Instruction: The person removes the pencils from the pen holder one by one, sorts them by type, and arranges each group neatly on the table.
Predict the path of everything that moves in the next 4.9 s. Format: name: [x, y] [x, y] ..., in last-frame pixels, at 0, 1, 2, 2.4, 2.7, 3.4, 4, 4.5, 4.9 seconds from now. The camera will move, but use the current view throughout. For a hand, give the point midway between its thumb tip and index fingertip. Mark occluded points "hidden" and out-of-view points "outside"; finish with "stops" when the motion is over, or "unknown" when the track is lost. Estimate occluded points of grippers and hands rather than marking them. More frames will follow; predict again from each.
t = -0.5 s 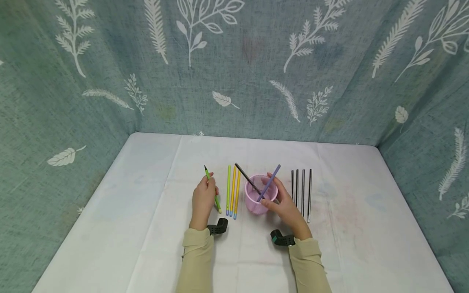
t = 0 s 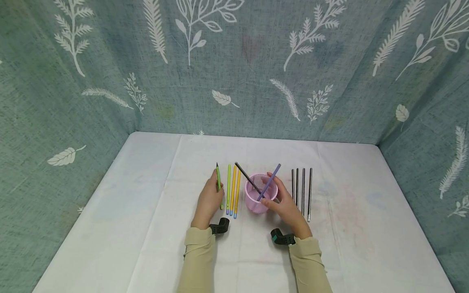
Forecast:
purple pencil: [269, 182] [269, 182] [269, 182] [269, 182] [270, 182] [269, 183] [250, 174] [234, 173] [240, 175]
left hand: [210, 177] [216, 180] [240, 177] [251, 179] [257, 183] [258, 189] [244, 178] [227, 173] [233, 177]

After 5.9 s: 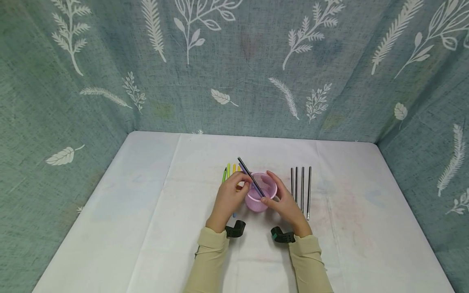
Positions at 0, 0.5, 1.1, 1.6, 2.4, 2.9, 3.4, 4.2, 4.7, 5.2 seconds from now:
black striped pencil: [251, 177] [251, 177] [251, 177] [250, 176] [254, 178] [266, 179] [284, 172] [316, 174] [325, 175] [326, 178]
left hand: [241, 183] [242, 182] [246, 183] [248, 185] [251, 190] [250, 191] [249, 193] [248, 198] [247, 195] [246, 193]
right hand: [256, 184] [256, 184] [255, 175] [242, 172] [243, 176] [257, 175] [274, 168] [306, 168] [314, 169] [316, 173]

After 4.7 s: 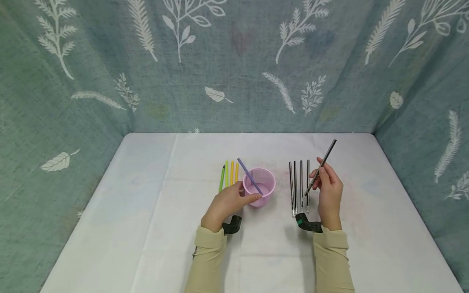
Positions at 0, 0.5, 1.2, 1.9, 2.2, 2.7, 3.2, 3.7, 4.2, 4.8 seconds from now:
black striped pencil: [320, 168] [322, 172] [317, 183] [314, 187] stops
left hand: [245, 192] [244, 190] [245, 189] [246, 188] [246, 188] [246, 187] [246, 188] [246, 186] [240, 179] [241, 177]
right hand: [310, 163] [312, 167] [309, 178] [308, 183] [306, 178] [294, 171] [270, 173] [254, 180] stops

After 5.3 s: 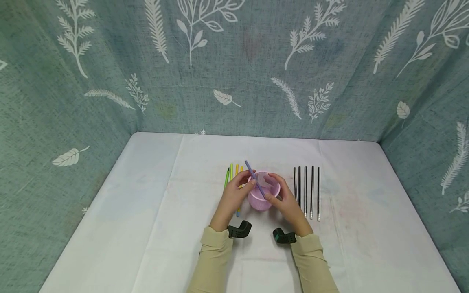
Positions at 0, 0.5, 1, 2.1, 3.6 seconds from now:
purple pencil: [255, 180] [251, 185] [247, 183] [220, 176] [222, 184]
left hand: [246, 176] [248, 180] [241, 180] [209, 166] [212, 176]

